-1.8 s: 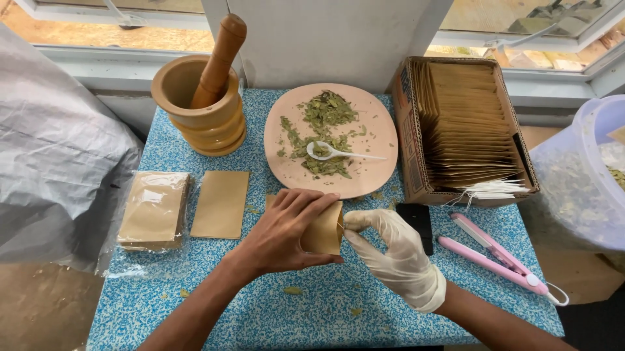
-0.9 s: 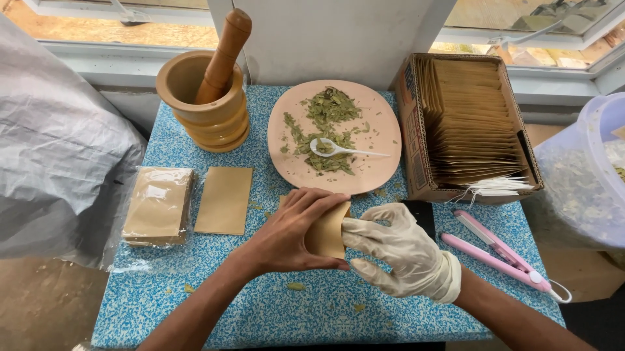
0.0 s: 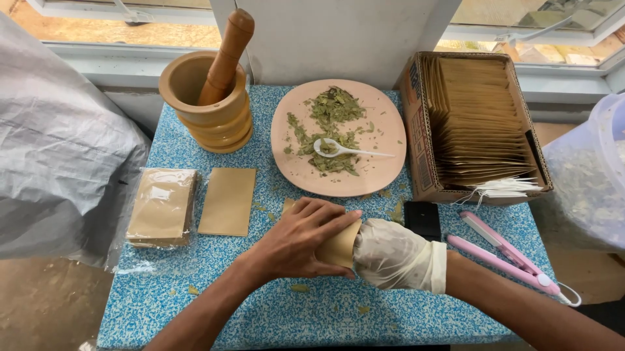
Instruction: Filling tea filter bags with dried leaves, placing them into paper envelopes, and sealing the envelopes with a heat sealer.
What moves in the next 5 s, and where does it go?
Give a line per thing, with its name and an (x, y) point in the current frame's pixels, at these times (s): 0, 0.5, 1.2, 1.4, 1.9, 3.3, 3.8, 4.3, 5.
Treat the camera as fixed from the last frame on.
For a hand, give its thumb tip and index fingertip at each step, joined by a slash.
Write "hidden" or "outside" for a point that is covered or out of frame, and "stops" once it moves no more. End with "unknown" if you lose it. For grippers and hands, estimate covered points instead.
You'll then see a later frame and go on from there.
left hand: (351, 282)/(359, 217) (351, 283)/(356, 211) (353, 286)/(358, 213) (354, 286)/(359, 216) (359, 286)/(363, 217) (343, 264)/(352, 211) (343, 266)/(353, 213) (345, 266)/(350, 211) (349, 269)/(353, 210)
right hand: (377, 270)/(373, 235) (374, 276)/(372, 238) (366, 277)/(362, 242) (369, 278)/(367, 246) (360, 276)/(366, 254) (334, 202)/(331, 192) (330, 207)/(330, 198) (333, 219)/(333, 211) (350, 255)/(351, 243)

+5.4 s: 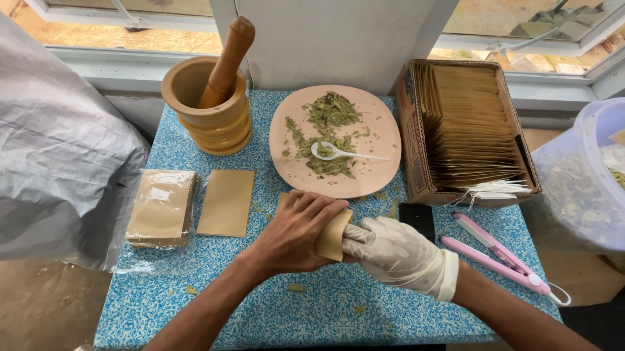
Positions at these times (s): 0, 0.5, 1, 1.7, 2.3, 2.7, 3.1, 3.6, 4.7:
brown paper envelope: (318, 228) (313, 221) (328, 216) (333, 223) (336, 219) (335, 223) (336, 228) (334, 234) (333, 241)
left hand: (348, 266)/(347, 206) (348, 261)/(338, 194) (333, 216)/(330, 186) (335, 208)/(328, 200) (333, 211)/(328, 207) (326, 208)/(323, 213) (330, 213)/(330, 209) (324, 211)/(322, 213) (325, 206)/(327, 208)
right hand: (347, 249)/(355, 244) (376, 221)/(374, 203) (342, 205)/(343, 189) (322, 217)/(329, 202) (327, 222)/(335, 209) (325, 218)/(331, 205) (331, 211)/(336, 202) (328, 213)/(335, 204) (336, 213)/(341, 205)

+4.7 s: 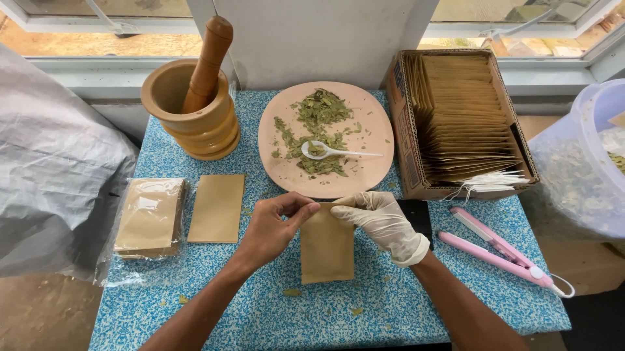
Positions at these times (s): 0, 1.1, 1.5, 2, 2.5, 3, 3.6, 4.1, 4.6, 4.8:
brown paper envelope: (327, 242) (332, 237) (331, 234) (330, 230) (332, 230) (330, 229) (333, 224) (322, 219) stops
left hand: (316, 207)/(319, 209) (320, 209)/(317, 204) (320, 210)/(316, 202) (313, 202)/(314, 207) (311, 201)/(311, 201) (307, 194)/(304, 198) (293, 186)/(292, 191) (323, 208)/(321, 207) (319, 206)/(321, 208) (317, 205)/(321, 205)
right hand: (330, 213)/(334, 204) (336, 201)/(341, 196) (328, 210)/(334, 200) (331, 207)/(339, 203) (330, 207)/(339, 204) (329, 207)/(337, 206) (335, 201)/(342, 198) (332, 212)/(342, 207) (431, 249)/(464, 202) (459, 260)/(494, 211)

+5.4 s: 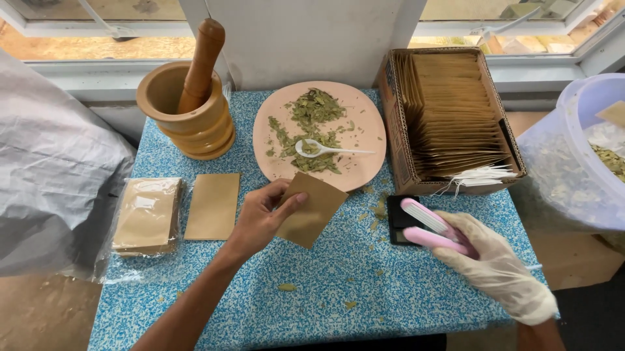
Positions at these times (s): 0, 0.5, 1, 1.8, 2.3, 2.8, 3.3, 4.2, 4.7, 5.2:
brown paper envelope: (309, 210) (318, 215) (322, 220) stops
pink heat sealer: (451, 237) (374, 206) (356, 206) (351, 206) stops
left hand: (303, 198)/(307, 193) (311, 205)/(319, 201) (319, 210)/(324, 206) (318, 210)/(323, 203) stops
right hand: (432, 249)/(428, 217) (361, 222)/(369, 177) (346, 224)/(354, 187) (345, 217)/(351, 188) stops

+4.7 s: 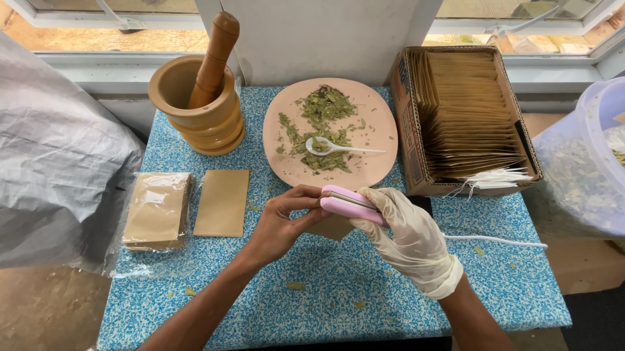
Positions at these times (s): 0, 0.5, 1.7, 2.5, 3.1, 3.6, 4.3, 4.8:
brown paper envelope: (333, 220) (332, 221) (325, 217) (333, 205) (332, 205) (332, 198) (339, 197) (336, 200)
pink heat sealer: (362, 208) (361, 208) (355, 196) (365, 193) (363, 191) (371, 185) (377, 183) (371, 185)
left hand: (328, 210)/(335, 201) (328, 210)/(334, 201) (326, 203)/(331, 200) (323, 199)/(325, 196) (320, 196)/(322, 194) (326, 204)/(325, 195) (327, 211)/(327, 195) (328, 217)/(329, 196)
right hand: (356, 218)/(363, 190) (355, 219)/(364, 191) (341, 199)/(343, 183) (356, 201)/(362, 182) (353, 199)/(361, 180) (357, 194)/(368, 174) (364, 190)/(375, 171) (363, 193)/(372, 173)

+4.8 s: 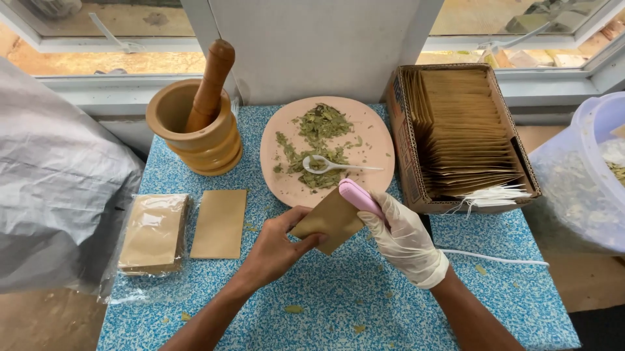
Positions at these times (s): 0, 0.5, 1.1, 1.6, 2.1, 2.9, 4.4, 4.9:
left hand: (323, 239)/(324, 217) (312, 213)/(317, 215) (316, 216)/(317, 216) (318, 221)/(321, 222) (323, 229)/(321, 222) (323, 230)/(320, 222) (314, 213)/(317, 213) (316, 215)/(315, 217)

